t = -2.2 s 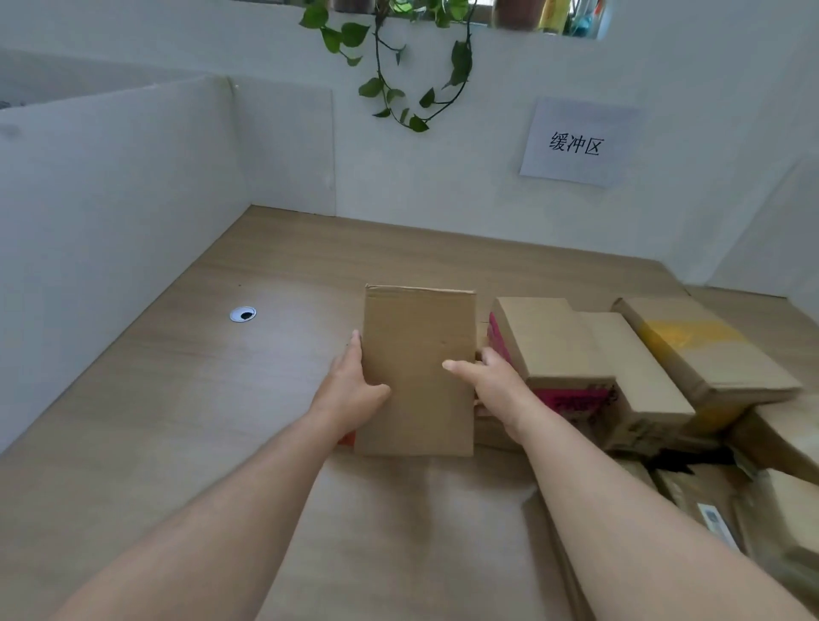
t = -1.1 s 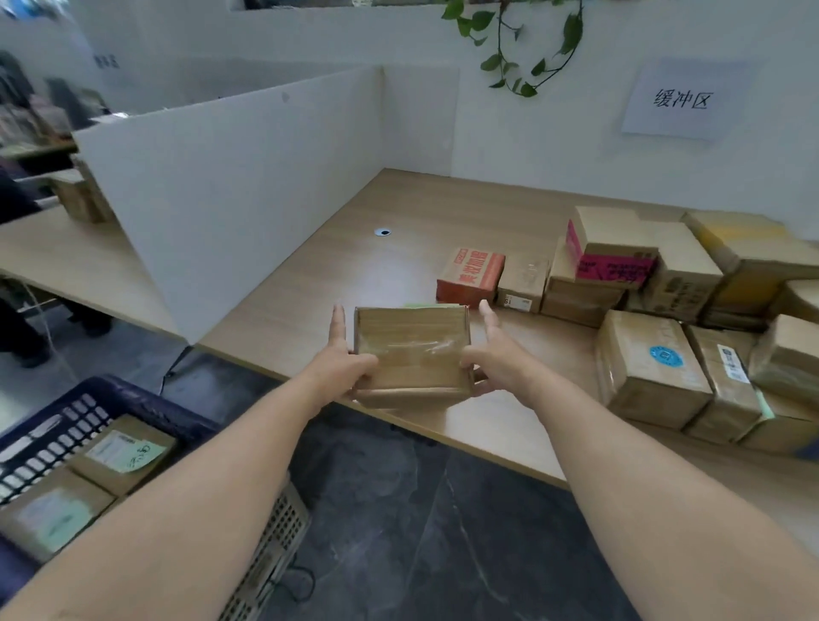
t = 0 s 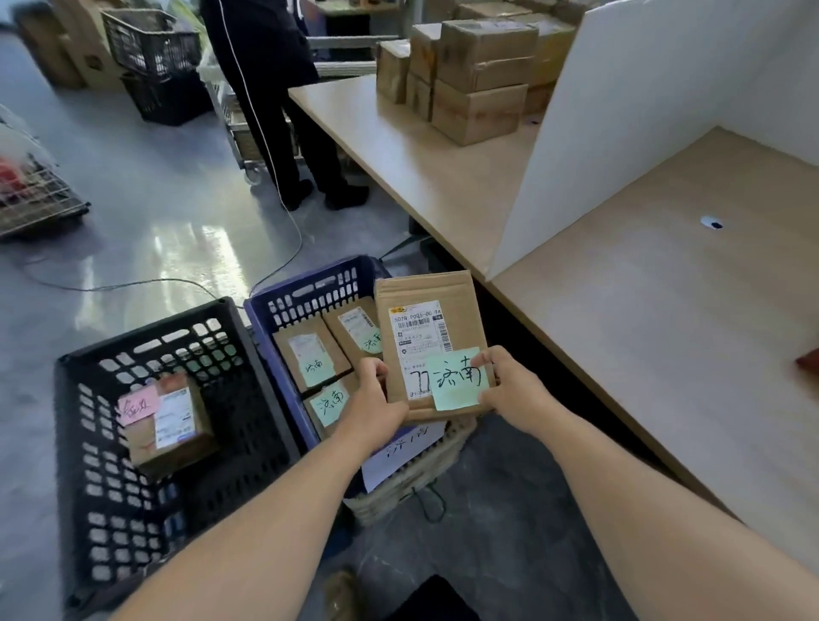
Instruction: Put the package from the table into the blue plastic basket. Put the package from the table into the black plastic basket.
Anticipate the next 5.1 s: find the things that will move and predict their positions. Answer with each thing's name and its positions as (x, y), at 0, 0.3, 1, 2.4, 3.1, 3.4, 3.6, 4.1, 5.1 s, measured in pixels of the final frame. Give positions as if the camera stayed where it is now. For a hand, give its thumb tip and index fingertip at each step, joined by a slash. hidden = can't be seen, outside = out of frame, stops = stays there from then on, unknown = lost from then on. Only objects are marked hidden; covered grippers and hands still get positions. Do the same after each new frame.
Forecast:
cardboard package with green note marked 77: (433, 343) (389, 329) (404, 368) (398, 376) stops
left hand: (401, 407)/(387, 377) (366, 379)/(350, 353) (377, 367)/(372, 370) (372, 367)/(362, 334) (503, 354)/(498, 301) (673, 398)/(672, 331) (808, 465)/(809, 391) outside outside
right hand: (480, 394)/(471, 365) (432, 356)/(421, 332) (420, 345)/(418, 349) (413, 367)/(407, 354) (548, 351)/(567, 323) (721, 412)/(746, 387) outside outside outside

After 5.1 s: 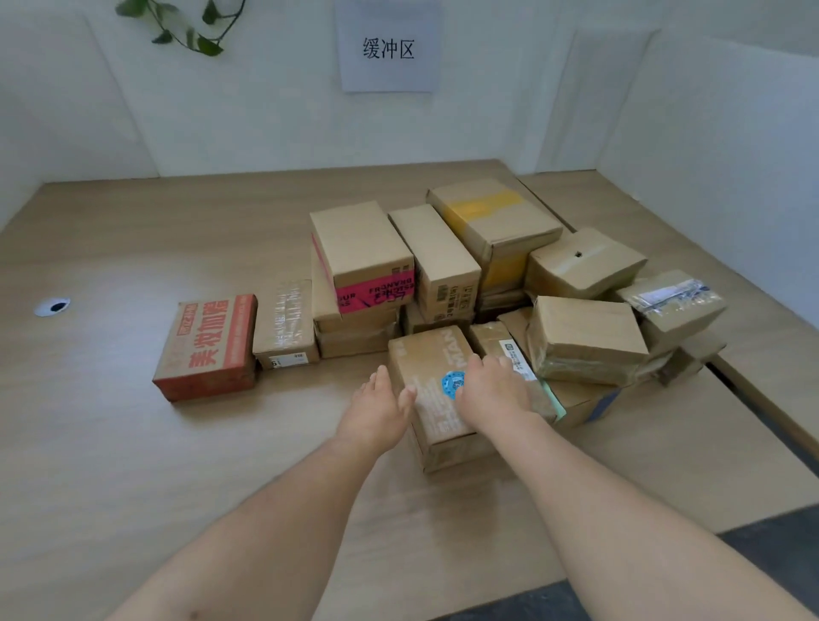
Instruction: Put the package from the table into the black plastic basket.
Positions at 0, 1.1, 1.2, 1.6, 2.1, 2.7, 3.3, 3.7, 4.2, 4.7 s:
cardboard package with blue round sticker and yellow note: (438, 394) (349, 501) (324, 527) outside outside hidden hidden hidden hidden hidden
left hand: (410, 383)/(382, 365) (292, 454)/(299, 459) (250, 485)/(259, 479) outside outside unknown
right hand: (461, 382)/(471, 363) (362, 454)/(394, 437) (339, 460)/(370, 450) (185, 569)/(197, 599) outside unknown

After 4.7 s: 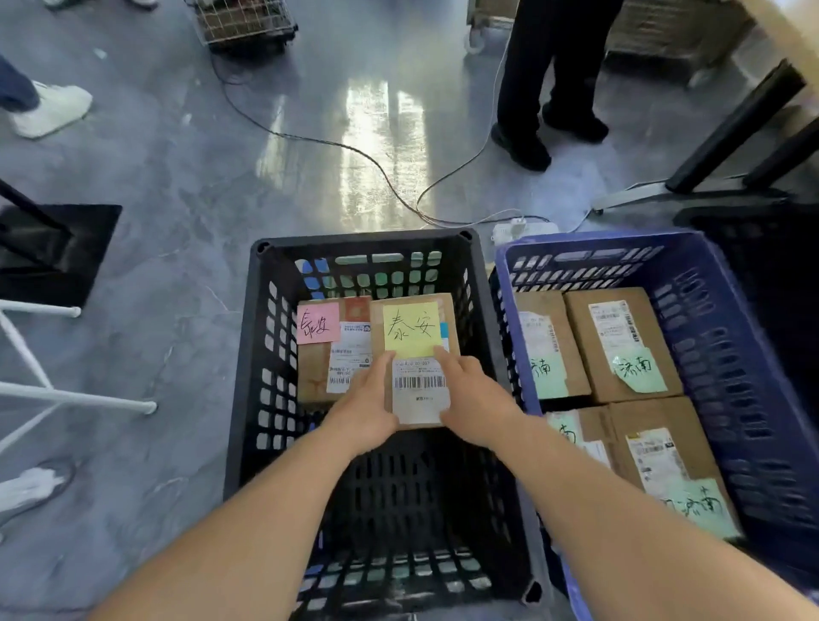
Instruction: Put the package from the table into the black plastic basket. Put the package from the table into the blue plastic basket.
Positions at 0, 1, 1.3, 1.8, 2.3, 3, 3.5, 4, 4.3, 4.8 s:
left hand: (390, 417)/(393, 346) (382, 387)/(382, 348) (402, 407)/(392, 351) (632, 586)/(606, 452) outside unknown
right hand: (449, 404)/(439, 340) (435, 377)/(427, 337) (454, 415)/(450, 375) (698, 605)/(739, 509) unknown

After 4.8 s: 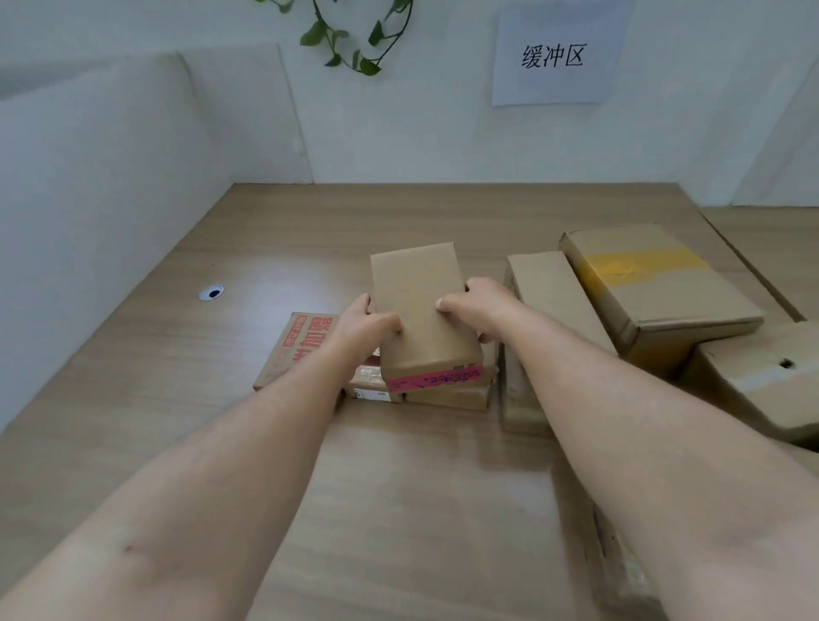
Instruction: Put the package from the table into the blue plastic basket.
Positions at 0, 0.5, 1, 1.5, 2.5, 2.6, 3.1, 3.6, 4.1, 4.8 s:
cardboard package with magenta tape: (425, 316) (340, 377) (187, 525) outside outside outside outside outside outside outside
left hand: (396, 327)/(398, 307) (288, 335)/(296, 356) (54, 548)/(59, 540) outside outside outside outside outside outside outside
right hand: (436, 301)/(452, 302) (327, 351)/(354, 348) (167, 489)/(184, 496) outside outside outside outside outside outside outside

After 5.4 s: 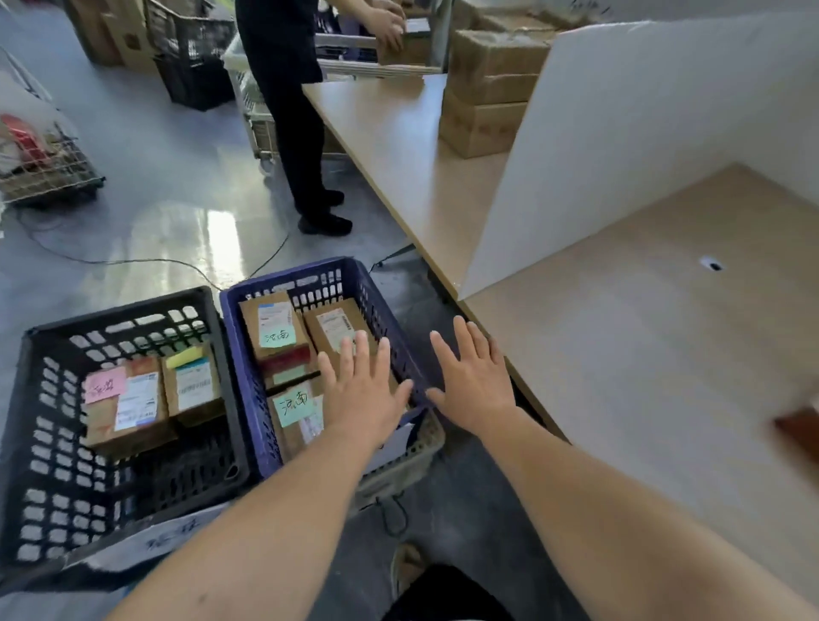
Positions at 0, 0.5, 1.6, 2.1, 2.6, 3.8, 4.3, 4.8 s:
small clear-taped cardboard package with green note: hidden hidden hidden hidden outside outside (707, 539) (474, 464)
left hand: (407, 373)/(380, 331) (526, 470)/(502, 404) outside outside outside outside (676, 548)/(645, 444) (441, 481)/(427, 430)
right hand: (425, 384)/(434, 323) (544, 481)/(584, 420) outside unknown

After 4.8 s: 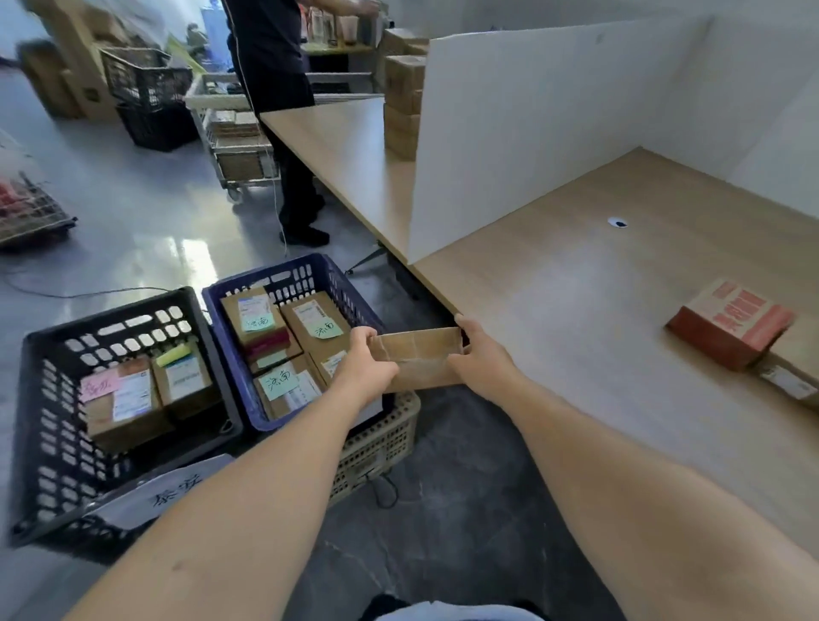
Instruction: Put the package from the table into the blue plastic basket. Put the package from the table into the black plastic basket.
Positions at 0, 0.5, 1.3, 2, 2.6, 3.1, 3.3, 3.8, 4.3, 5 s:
small clear-taped cardboard package with green note: (417, 359) (343, 314) (306, 281) (310, 297) (292, 302) (289, 302) (288, 303) (288, 303) (288, 303) hidden
left hand: (391, 369)/(377, 335) (315, 321)/(304, 325) (295, 292)/(275, 283) (303, 311)/(284, 282) (283, 310)/(274, 296) (281, 312)/(276, 299) (286, 313)/(275, 296) (324, 301)/(306, 274) (404, 321)/(393, 280) (678, 421)/(679, 366)
right hand: (451, 355)/(456, 311) (369, 302)/(373, 297) (318, 273)/(326, 241) (315, 307)/(313, 281) (305, 305)/(298, 287) (304, 310)/(300, 297) (314, 311)/(308, 303) (337, 297)/(344, 276) (411, 321)/(432, 294) (692, 418)/(723, 401)

